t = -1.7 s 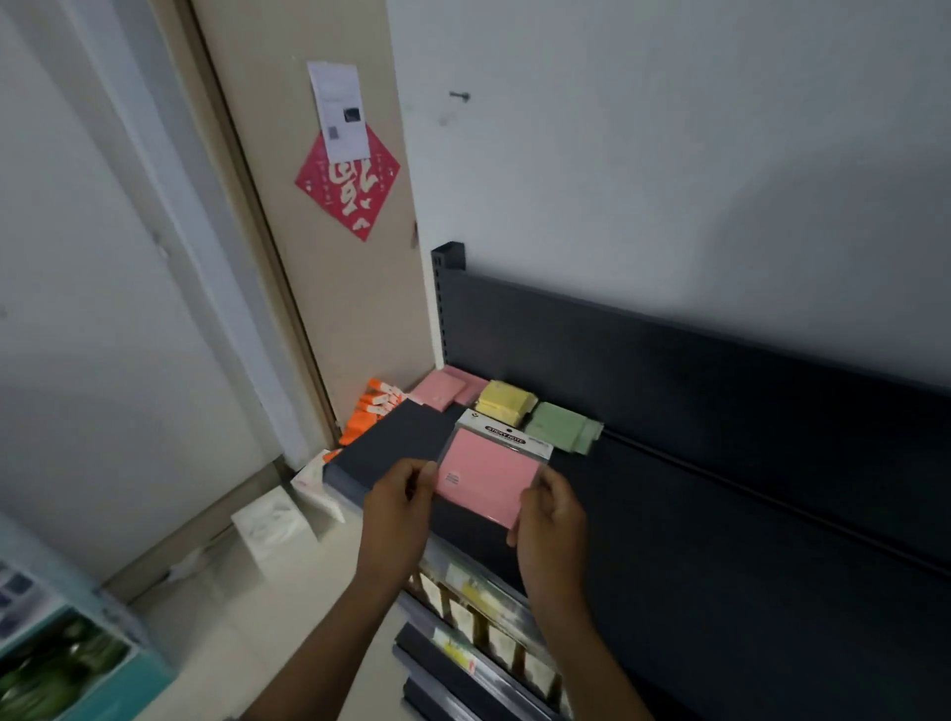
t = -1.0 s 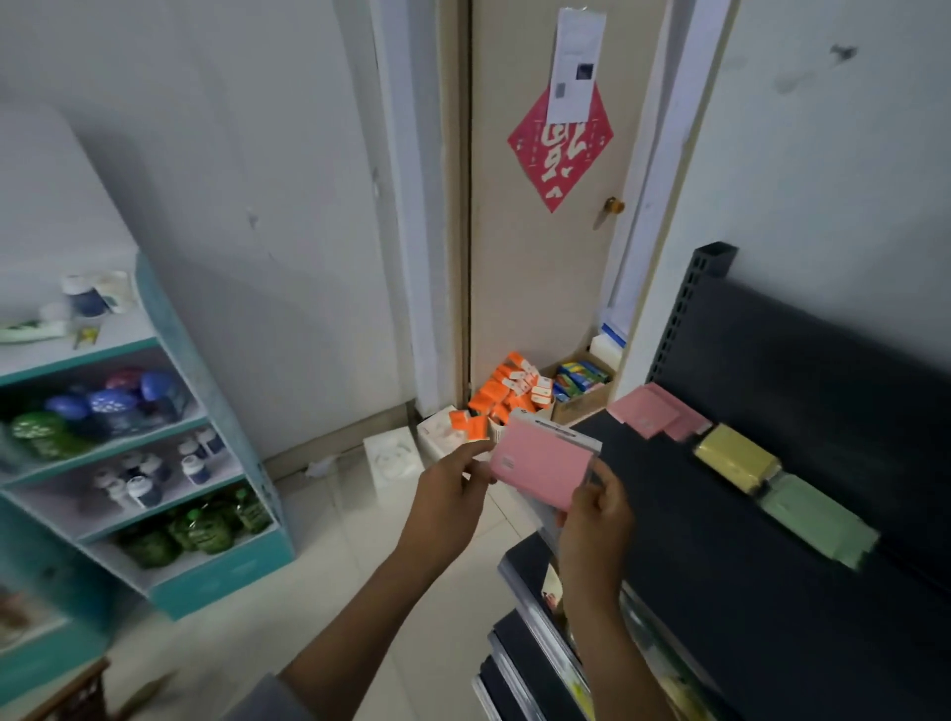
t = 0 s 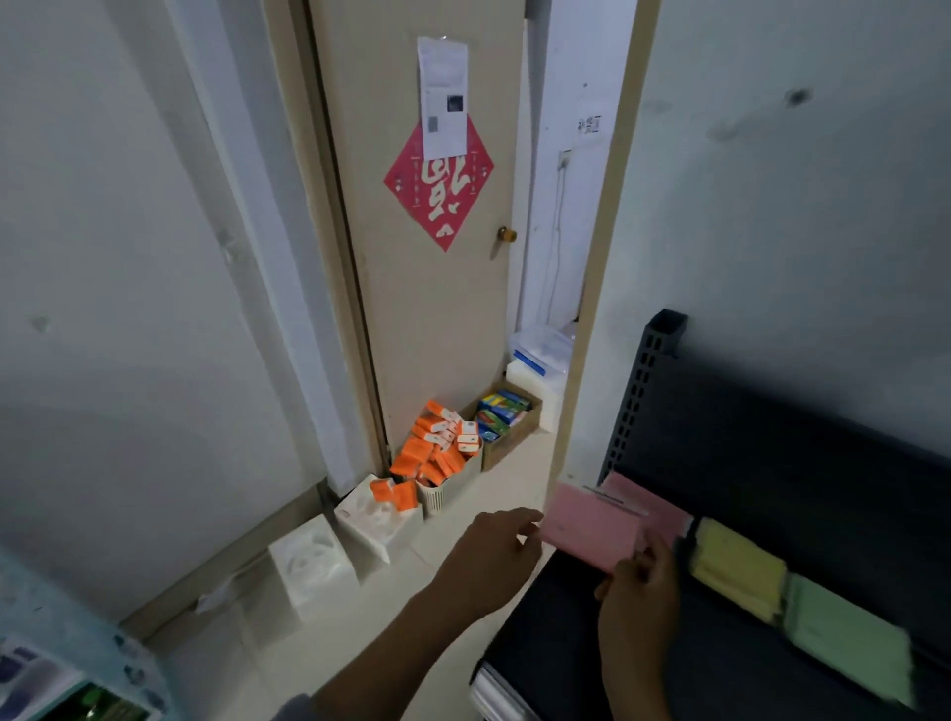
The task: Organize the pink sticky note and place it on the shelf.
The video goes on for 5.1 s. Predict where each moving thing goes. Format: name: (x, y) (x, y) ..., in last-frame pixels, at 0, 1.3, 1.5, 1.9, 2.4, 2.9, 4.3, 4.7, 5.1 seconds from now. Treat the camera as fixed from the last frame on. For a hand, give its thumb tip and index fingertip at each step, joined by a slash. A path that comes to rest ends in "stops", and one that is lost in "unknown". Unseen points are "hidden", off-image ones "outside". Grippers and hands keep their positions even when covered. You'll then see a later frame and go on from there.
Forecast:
pink sticky note pack: (594, 526) (637, 518) stops
left hand: (537, 530)/(546, 510) (606, 527)/(606, 491) (603, 532)/(614, 504) (677, 610)/(678, 606) outside unknown
right hand: (628, 563)/(647, 525) (628, 557)/(659, 519) (648, 572)/(651, 542) (731, 682)/(720, 653) outside unknown

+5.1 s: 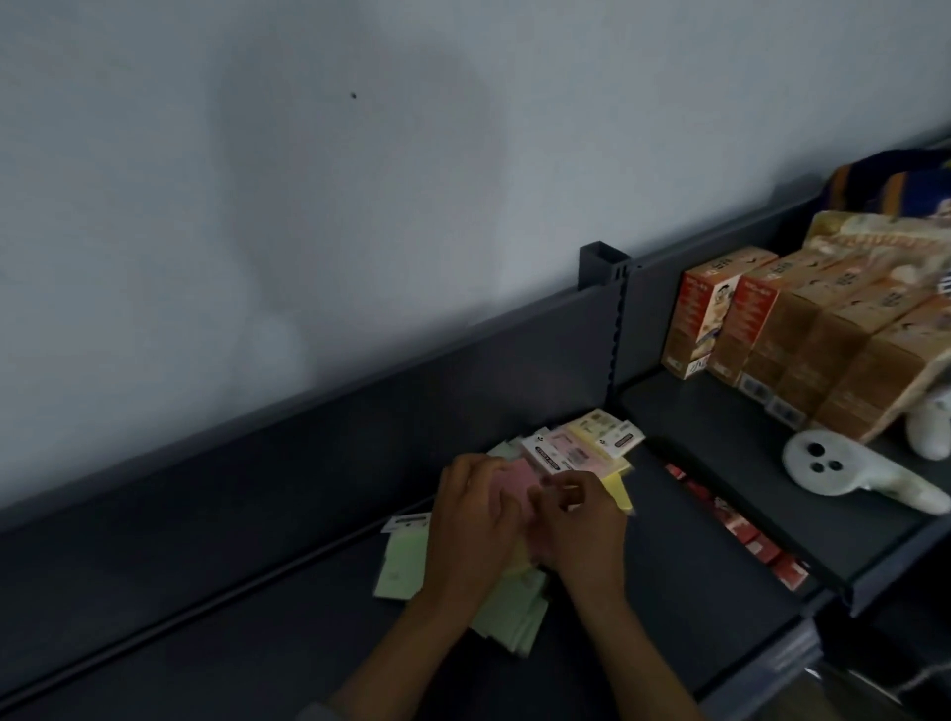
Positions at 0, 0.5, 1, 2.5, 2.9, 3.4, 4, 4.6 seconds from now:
pink sticky note pack: (517, 486) (541, 466) (534, 470) outside outside outside outside outside
left hand: (506, 501)/(512, 475) (509, 462)/(507, 435) (502, 443)/(498, 434) outside unknown
right hand: (537, 491)/(549, 482) (579, 462)/(568, 444) (573, 437)/(561, 441) outside outside outside outside outside

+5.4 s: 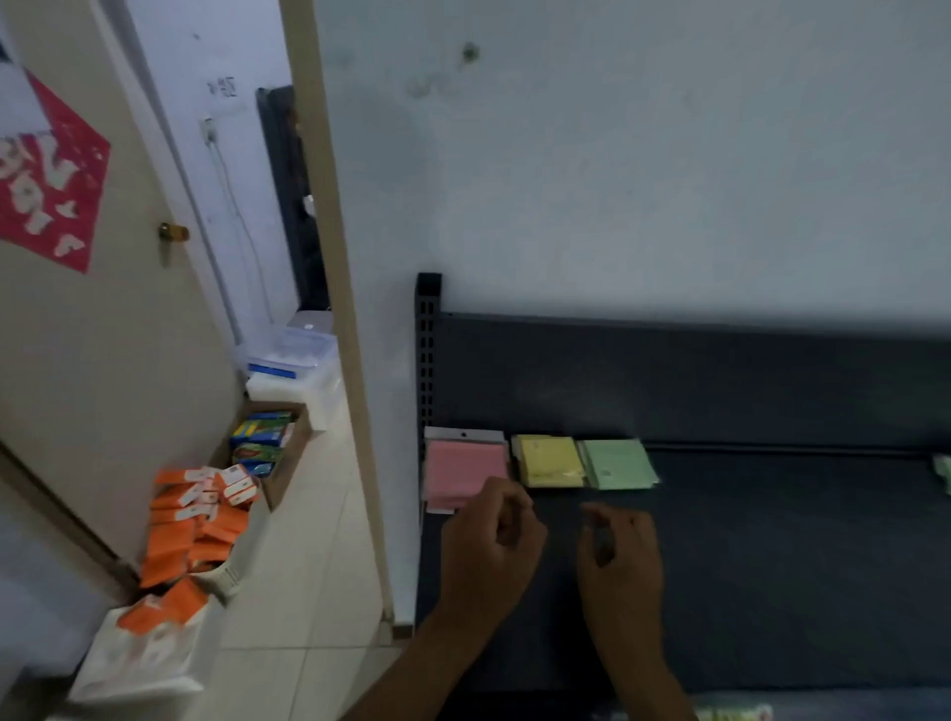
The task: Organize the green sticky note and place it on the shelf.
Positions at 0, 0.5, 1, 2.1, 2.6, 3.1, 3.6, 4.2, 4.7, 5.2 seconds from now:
left hand: (527, 508)/(528, 510) (710, 539)/(681, 579) (894, 602)/(861, 633) outside outside outside outside outside outside outside
right hand: (589, 531)/(587, 509) (769, 615)/(789, 633) outside outside outside outside outside outside outside outside

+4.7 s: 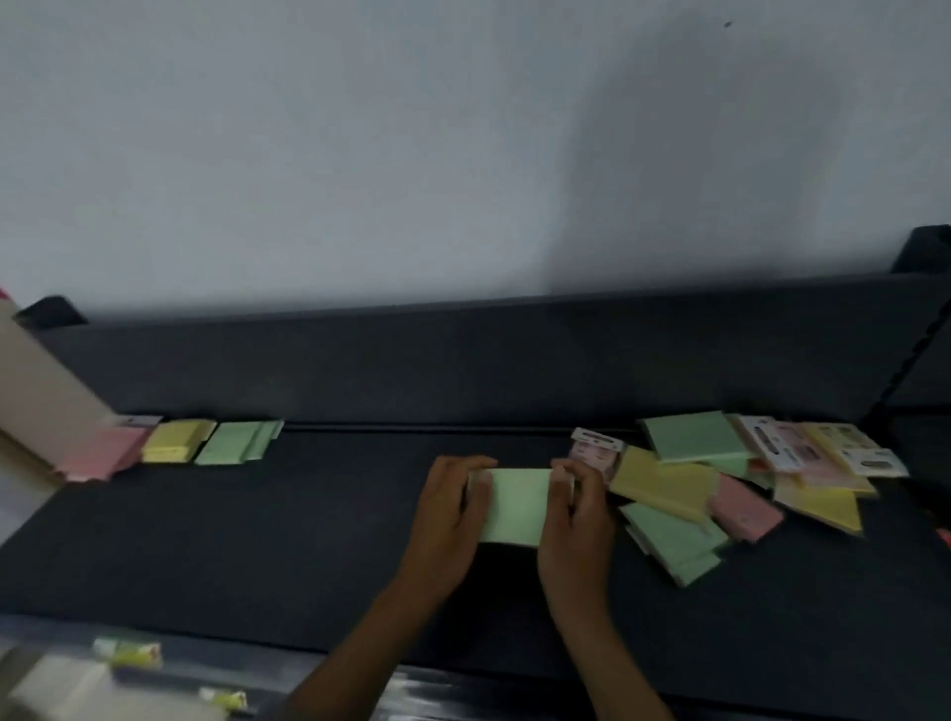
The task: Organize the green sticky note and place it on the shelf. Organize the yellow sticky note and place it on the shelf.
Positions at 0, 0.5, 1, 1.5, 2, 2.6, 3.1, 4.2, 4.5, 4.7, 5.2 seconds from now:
green sticky note pack: (519, 505) (435, 529) (344, 552) (138, 596) (55, 613) (134, 532) (226, 451) (238, 438) stops
left hand: (483, 477)/(495, 466) (387, 499)/(392, 503) (288, 541)/(286, 510) (54, 640)/(56, 593) outside (55, 579)/(50, 535) (153, 486)/(163, 454) (134, 468)/(153, 453) (111, 479)/(132, 463) (104, 489)/(126, 474) (149, 535)/(166, 525)
right hand: (563, 471)/(551, 464) (471, 491)/(460, 484) (353, 532)/(358, 501) (121, 623)/(130, 557) (10, 676)/(50, 575) (121, 569)/(134, 500) (213, 471)/(216, 437) (234, 455)/(243, 435) (215, 473)/(223, 452) (207, 493)/(212, 473) (237, 553)/(246, 538)

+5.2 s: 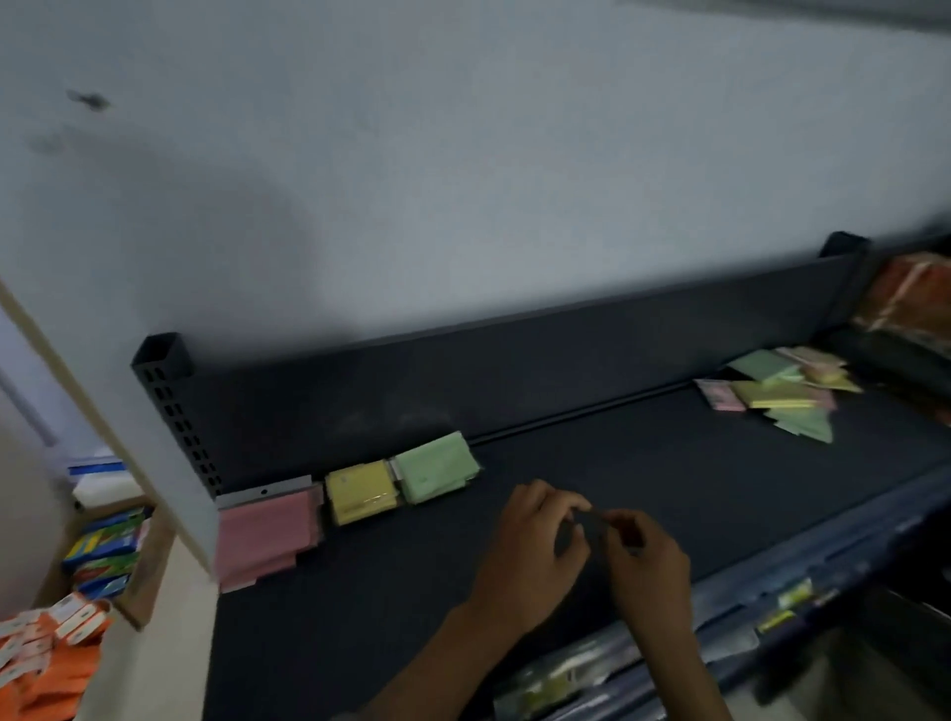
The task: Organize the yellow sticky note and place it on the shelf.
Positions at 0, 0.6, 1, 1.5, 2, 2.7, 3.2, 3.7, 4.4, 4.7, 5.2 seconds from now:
yellow sticky note pack: (773, 394) (773, 394) (773, 394) (773, 394) (773, 394) (781, 391) (822, 397) (872, 363) (796, 385) (773, 396) (734, 405)
left hand: (582, 524)/(590, 509) (809, 542)/(805, 527) (887, 511)/(867, 453) (886, 487)/(868, 437) (812, 410)/(790, 375) (793, 389)/(774, 366) (812, 403)/(791, 379) (879, 338)/(859, 321) (789, 358)/(792, 362) (765, 400)/(750, 365) (742, 400)/(741, 393)
right hand: (611, 528)/(603, 515) (814, 549)/(806, 535) (902, 524)/(899, 509) outside (870, 430)/(863, 420) (803, 387)/(811, 384) (856, 391)/(854, 391) (898, 341)/(905, 354) (827, 370)/(827, 365) (808, 370)/(809, 360) (754, 394)/(761, 382)

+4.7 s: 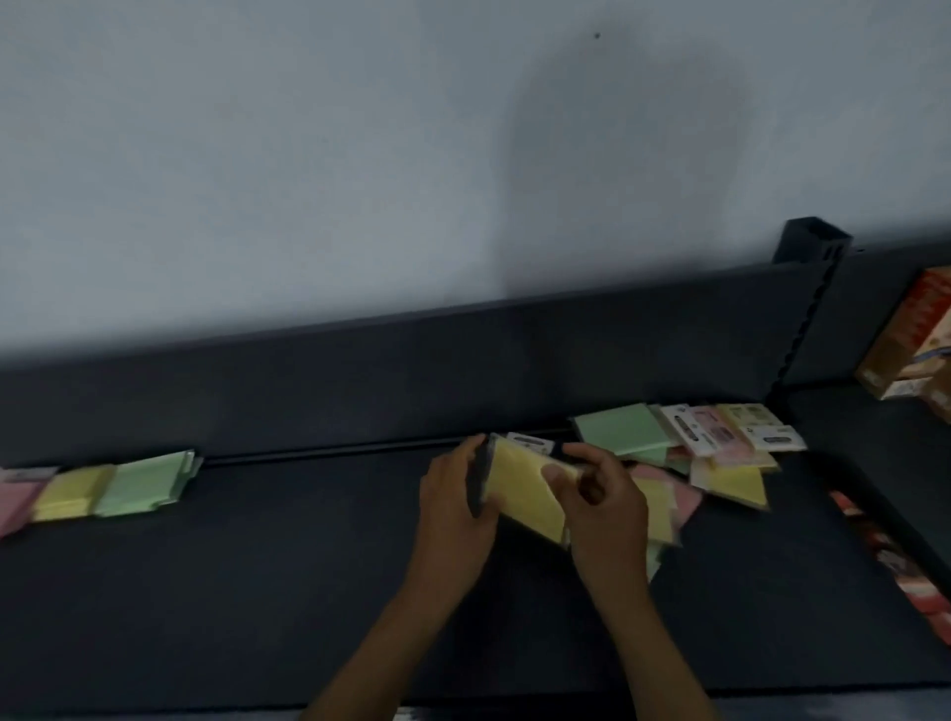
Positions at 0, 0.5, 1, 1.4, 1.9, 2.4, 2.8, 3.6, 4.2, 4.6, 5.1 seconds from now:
yellow sticky note pack: (529, 489) (412, 496) (197, 529) (55, 603) outside outside (5, 514) (58, 549) (37, 550) stops
left hand: (494, 494)/(485, 440) (393, 495)/(394, 486) (138, 553)/(128, 572) outside outside outside outside outside outside outside outside
right hand: (553, 467)/(563, 451) (390, 494)/(400, 479) (233, 539)/(242, 530) (70, 594)/(78, 589) outside outside (14, 490)/(24, 489) (53, 556)/(89, 531) (51, 563)/(80, 541) (62, 621)/(91, 598) (100, 673)/(104, 648)

